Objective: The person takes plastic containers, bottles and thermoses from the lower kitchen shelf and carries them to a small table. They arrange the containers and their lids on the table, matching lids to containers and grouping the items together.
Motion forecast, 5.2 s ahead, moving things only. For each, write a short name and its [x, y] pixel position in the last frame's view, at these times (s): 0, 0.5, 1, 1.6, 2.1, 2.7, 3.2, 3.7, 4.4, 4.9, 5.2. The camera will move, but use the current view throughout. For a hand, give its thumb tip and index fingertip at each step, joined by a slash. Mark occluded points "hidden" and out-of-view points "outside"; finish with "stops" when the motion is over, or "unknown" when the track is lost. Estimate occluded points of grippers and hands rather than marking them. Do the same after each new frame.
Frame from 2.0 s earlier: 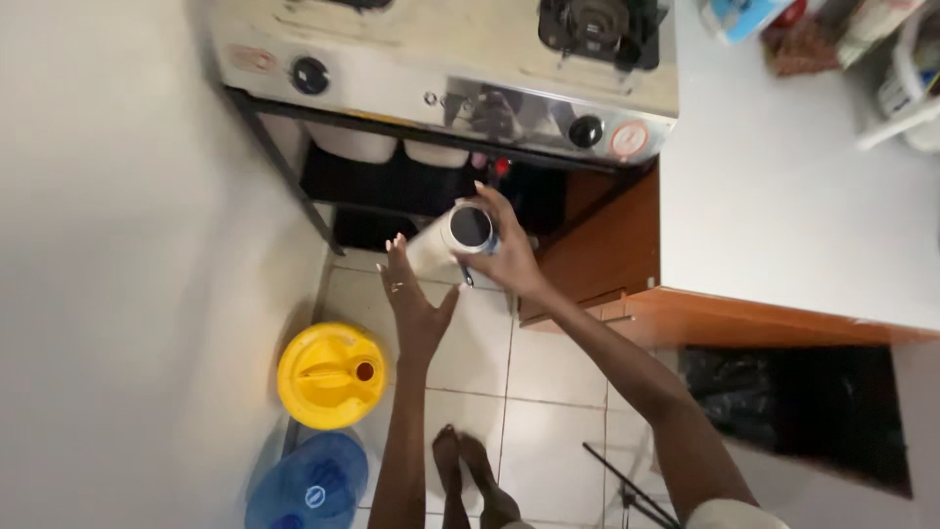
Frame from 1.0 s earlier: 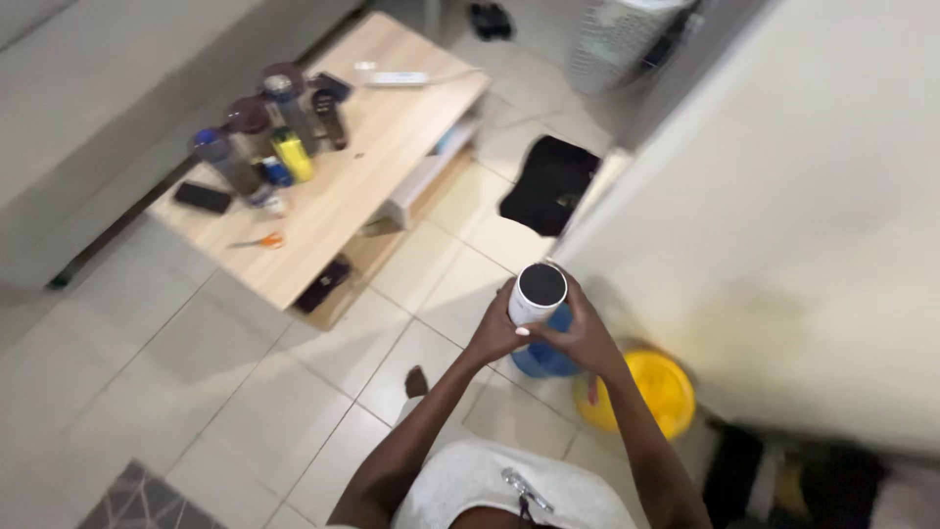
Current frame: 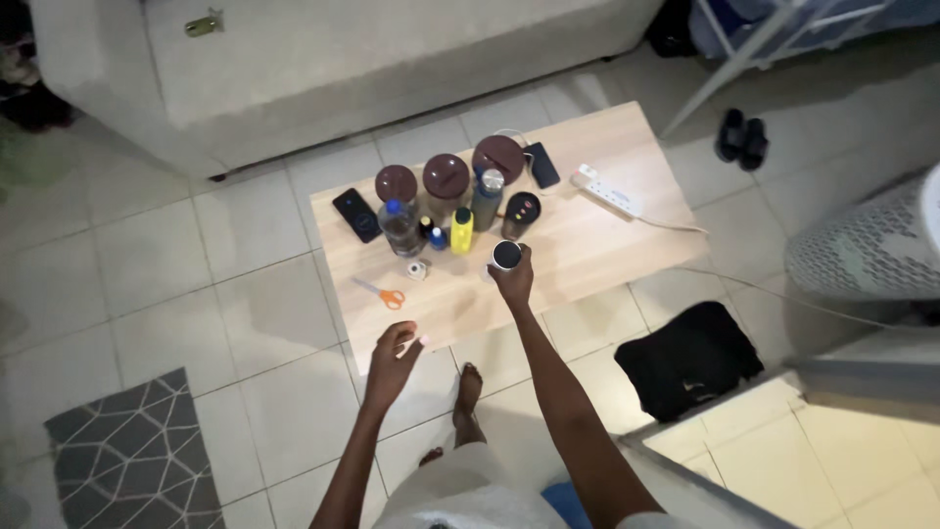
white thermos with black top: [504, 259] [483, 230] stops
left hand: [423, 340]/[414, 324] [445, 291]/[435, 272] [443, 314]/[437, 293] [552, 479]/[547, 398] outside outside outside outside outside outside outside
right hand: [486, 264]/[515, 243] [471, 232]/[490, 211] [499, 253]/[532, 227] outside outside outside outside outside outside outside outside

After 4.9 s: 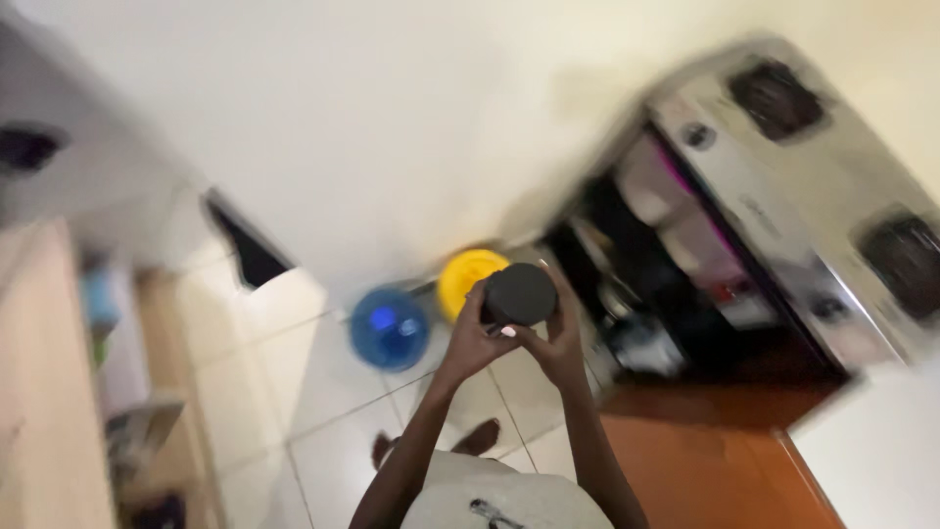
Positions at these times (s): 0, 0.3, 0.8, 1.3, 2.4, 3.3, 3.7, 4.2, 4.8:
dark jar with black lid: [517, 297] [303, 340] outside outside outside hidden hidden hidden hidden
left hand: [525, 334]/[497, 277] [314, 373]/[259, 333] [64, 511]/outside outside outside [266, 424]/[249, 395] [439, 379]/[437, 366] [577, 286]/[577, 279] [622, 271]/[621, 265]
right hand: [508, 328]/[544, 266] [273, 392]/[277, 318] outside outside outside [343, 415]/[341, 409] [584, 447]/[599, 441] [694, 341]/[702, 342] [719, 292]/[729, 292]

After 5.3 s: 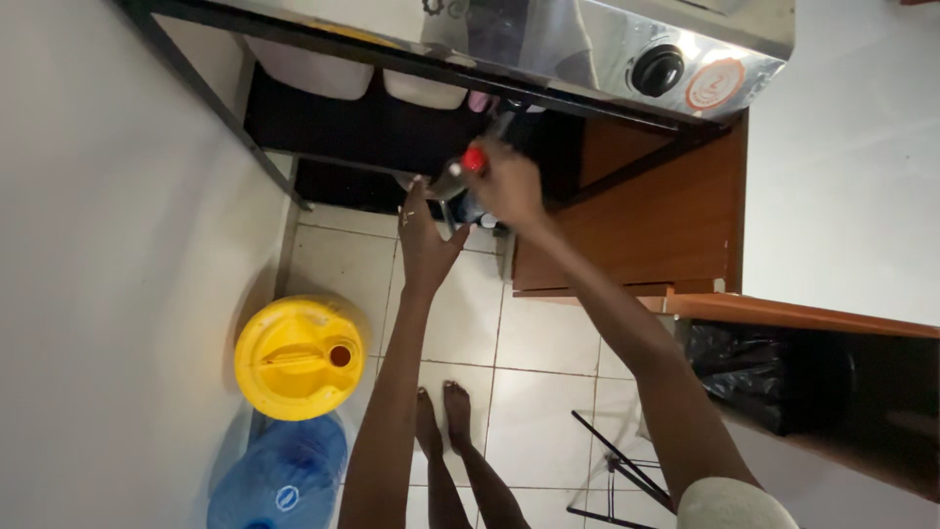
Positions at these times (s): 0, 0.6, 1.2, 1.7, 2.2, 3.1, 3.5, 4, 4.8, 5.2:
small dark bottle with red cap: [460, 170] [410, 251] [372, 329] outside outside outside outside outside outside outside
steel flask with black cap and strap: [508, 118] [504, 119] [482, 151] [323, 486] outside outside outside outside outside outside
left hand: [468, 222]/[422, 180] [435, 239]/[420, 228] [389, 305]/[376, 289] outside outside outside outside outside outside outside
right hand: [463, 169]/[475, 143] [518, 93]/[534, 81] [494, 165]/[516, 136] outside/[336, 485] outside outside outside outside outside outside

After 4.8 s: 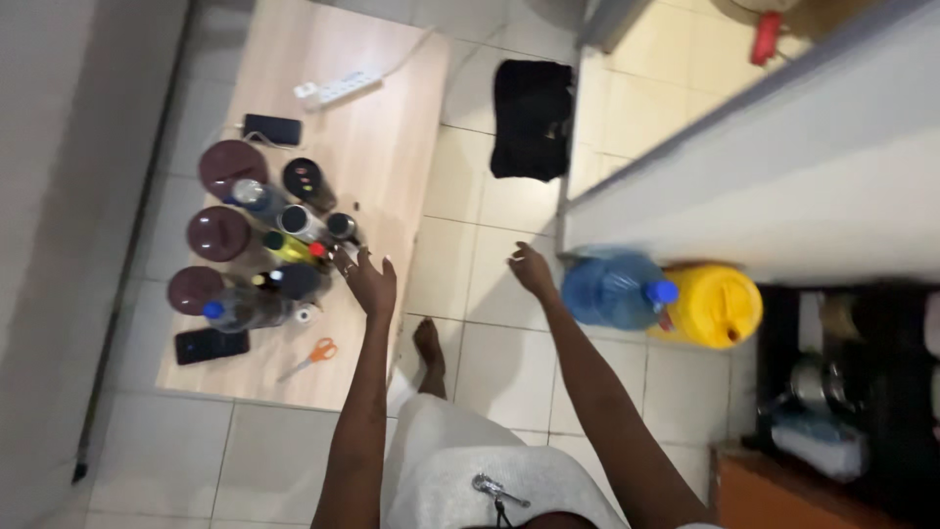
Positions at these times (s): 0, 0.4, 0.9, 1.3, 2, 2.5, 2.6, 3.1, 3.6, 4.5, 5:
clear blue bottle with red cap: [817, 426] [817, 426] [817, 426] [817, 426] [817, 426] [817, 426] [818, 426] [790, 409] [781, 395] stops
white electric kettle: [822, 453] [822, 453] [822, 453] [822, 453] [822, 453] [822, 453] [822, 453] [822, 453] [810, 440] [807, 442] [844, 434]
left hand: [388, 259]/[368, 249] [587, 368]/[568, 331] [809, 491]/[824, 444] [887, 479]/[894, 443] [821, 396]/[813, 388] [778, 388]/[774, 383] [781, 393]/[777, 388] [800, 411]/[795, 395] [798, 409]/[794, 383] [791, 406]/[791, 377] [788, 409]/[789, 379]
right hand: [503, 255]/[513, 237] [673, 383]/[682, 373] outside outside [833, 444]/[842, 451] [837, 437]/[846, 435] [833, 438]/[842, 436] [812, 423]/[823, 424] [813, 442]/[831, 459] [822, 440]/[834, 463] [812, 433]/[871, 441]

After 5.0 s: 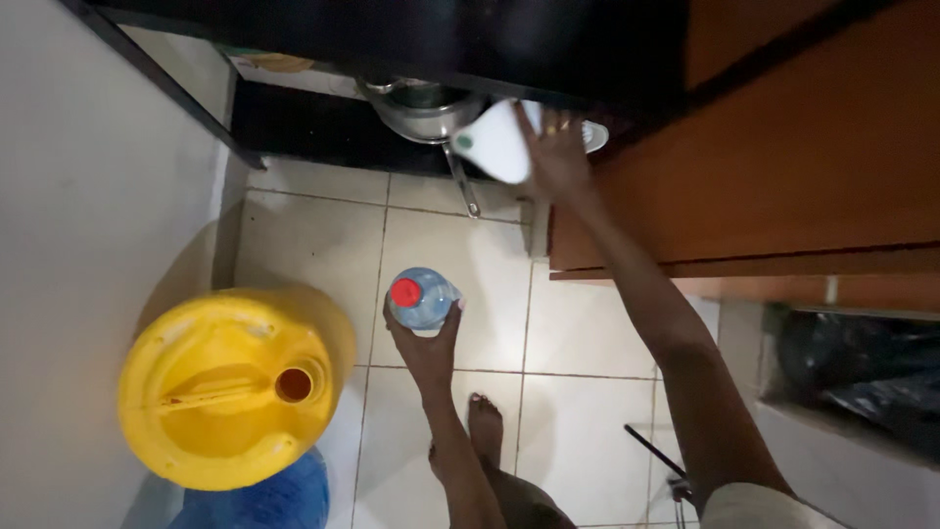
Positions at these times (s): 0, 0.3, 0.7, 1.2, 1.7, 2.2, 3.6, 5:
clear blue bottle with red cap: [420, 298] [355, 424] outside hidden hidden hidden outside hidden
white electric kettle: [510, 141] [486, 238] hidden hidden hidden hidden outside hidden
left hand: [455, 298]/[391, 279] [402, 433]/[302, 421] unknown
right hand: [509, 196]/[524, 99] [496, 310]/[531, 172] unknown

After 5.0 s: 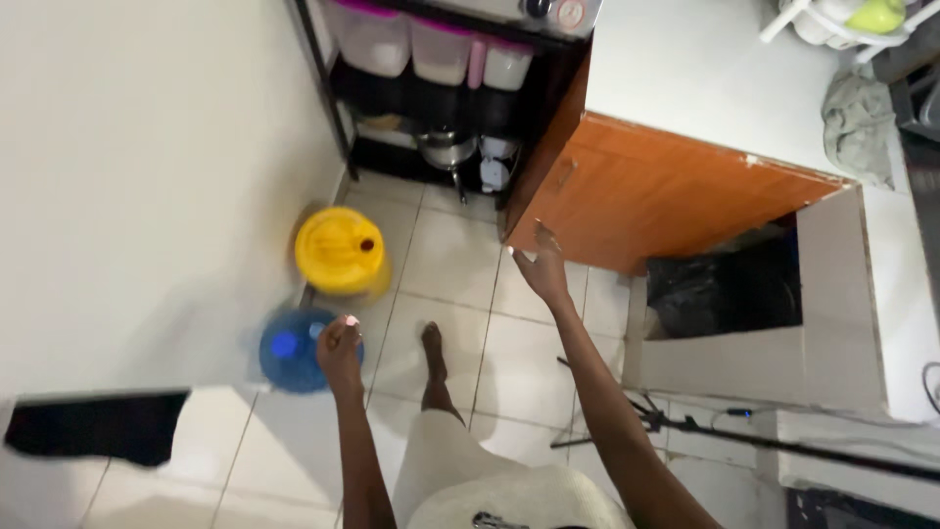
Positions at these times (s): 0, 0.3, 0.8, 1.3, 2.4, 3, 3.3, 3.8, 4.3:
slim pink bottle: [477, 63] [477, 63] [477, 63] [469, 73] [426, 97] [418, 110] [414, 120] [410, 127] [402, 128]
left hand: [351, 320]/[346, 318] [389, 204]/[386, 204] [381, 161]/[380, 162] [405, 154]/[401, 154] [442, 109]/[425, 98] [435, 120]/[418, 114] [431, 128]/[416, 124] [427, 134]/[410, 127] [417, 134]/[401, 128]
right hand: [512, 248]/[537, 220] [490, 153]/[496, 126] [481, 69]/[483, 58] [475, 63]/[477, 68] [511, 56]/[516, 49] [516, 76]/[514, 65] [523, 121]/[522, 111] [520, 81]/[521, 84] [522, 58]/[513, 59]

